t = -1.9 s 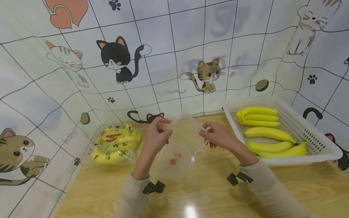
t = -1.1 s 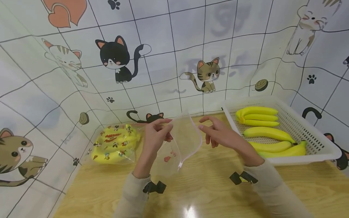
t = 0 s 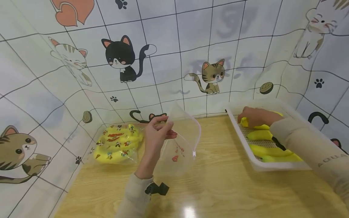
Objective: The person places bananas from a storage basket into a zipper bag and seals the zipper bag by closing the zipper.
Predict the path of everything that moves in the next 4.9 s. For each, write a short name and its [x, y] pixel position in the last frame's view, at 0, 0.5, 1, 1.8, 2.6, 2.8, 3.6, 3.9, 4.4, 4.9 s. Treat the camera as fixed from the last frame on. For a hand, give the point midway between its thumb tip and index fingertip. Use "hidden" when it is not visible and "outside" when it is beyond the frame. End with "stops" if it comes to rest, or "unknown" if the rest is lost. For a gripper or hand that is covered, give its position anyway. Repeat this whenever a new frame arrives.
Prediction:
clear zipper bag: [178, 143] [177, 143] [178, 143] [178, 144] [177, 150] [176, 153] [172, 155] [174, 157] [172, 156] [178, 155]
bunch of yellow bananas: [260, 122] [262, 121] [260, 110] [221, 101] [198, 120] [196, 127] [187, 140] [191, 136] [186, 143] [181, 151]
left hand: [173, 120] [172, 121] [173, 122] [174, 123] [175, 123] [176, 123] [177, 125] [177, 128] [179, 125] [181, 124]
right hand: [247, 126] [253, 112] [266, 95] [237, 81] [210, 104] [204, 111] [198, 124] [203, 122] [196, 129] [189, 136]

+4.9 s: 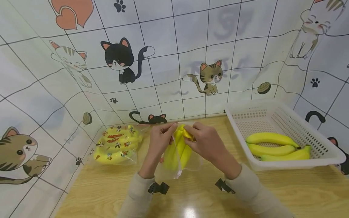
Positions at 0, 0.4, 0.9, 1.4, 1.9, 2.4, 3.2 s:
clear zipper bag: [177, 154] [176, 153] [178, 156] [178, 157] [177, 157] [180, 160] [172, 148]
bunch of yellow bananas: [178, 150] [178, 150] [179, 158] [179, 160] [175, 152] [175, 157] [168, 148]
left hand: [180, 124] [182, 124] [184, 126] [184, 126] [185, 131] [193, 132] [169, 117]
right hand: [187, 135] [185, 136] [186, 142] [186, 142] [185, 136] [190, 142] [181, 138]

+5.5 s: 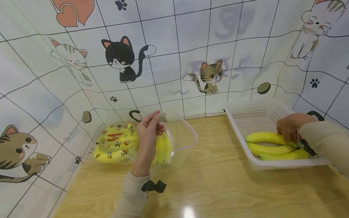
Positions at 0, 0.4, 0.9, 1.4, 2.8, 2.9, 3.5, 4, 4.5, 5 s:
single yellow banana: [269, 137] [267, 131] [263, 123] [260, 115] [185, 114] [184, 115] [177, 124] [174, 129] [173, 134] [176, 139]

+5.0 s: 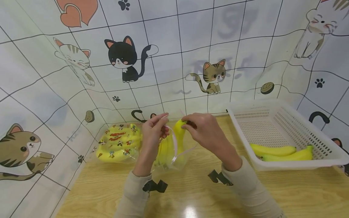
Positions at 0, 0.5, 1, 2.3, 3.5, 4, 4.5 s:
single yellow banana: [178, 139] [179, 142] [180, 142] [180, 146] [177, 150] stops
left hand: [170, 116] [171, 116] [171, 116] [167, 118] [160, 115] stops
right hand: [184, 125] [183, 128] [183, 129] [191, 122] [282, 139] [271, 150] [256, 150]

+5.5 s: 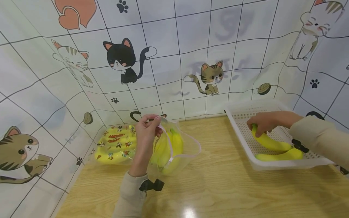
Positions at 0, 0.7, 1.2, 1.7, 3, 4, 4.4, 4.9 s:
single yellow banana: [269, 142] [268, 126] [262, 115] [236, 109] [181, 132] [177, 142] [176, 146] [175, 148]
right hand: [255, 136] [267, 110] [262, 97] [243, 89] [191, 116] [180, 127] [176, 131] [175, 134]

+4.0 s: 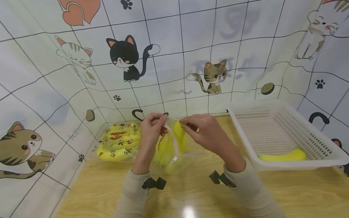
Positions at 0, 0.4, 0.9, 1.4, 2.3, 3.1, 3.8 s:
single yellow banana: [180, 140] [179, 145] [178, 147] [175, 147] [174, 150] [171, 148] [170, 147]
right hand: [183, 126] [179, 130] [178, 133] [180, 131] [175, 134] [186, 129] [241, 117]

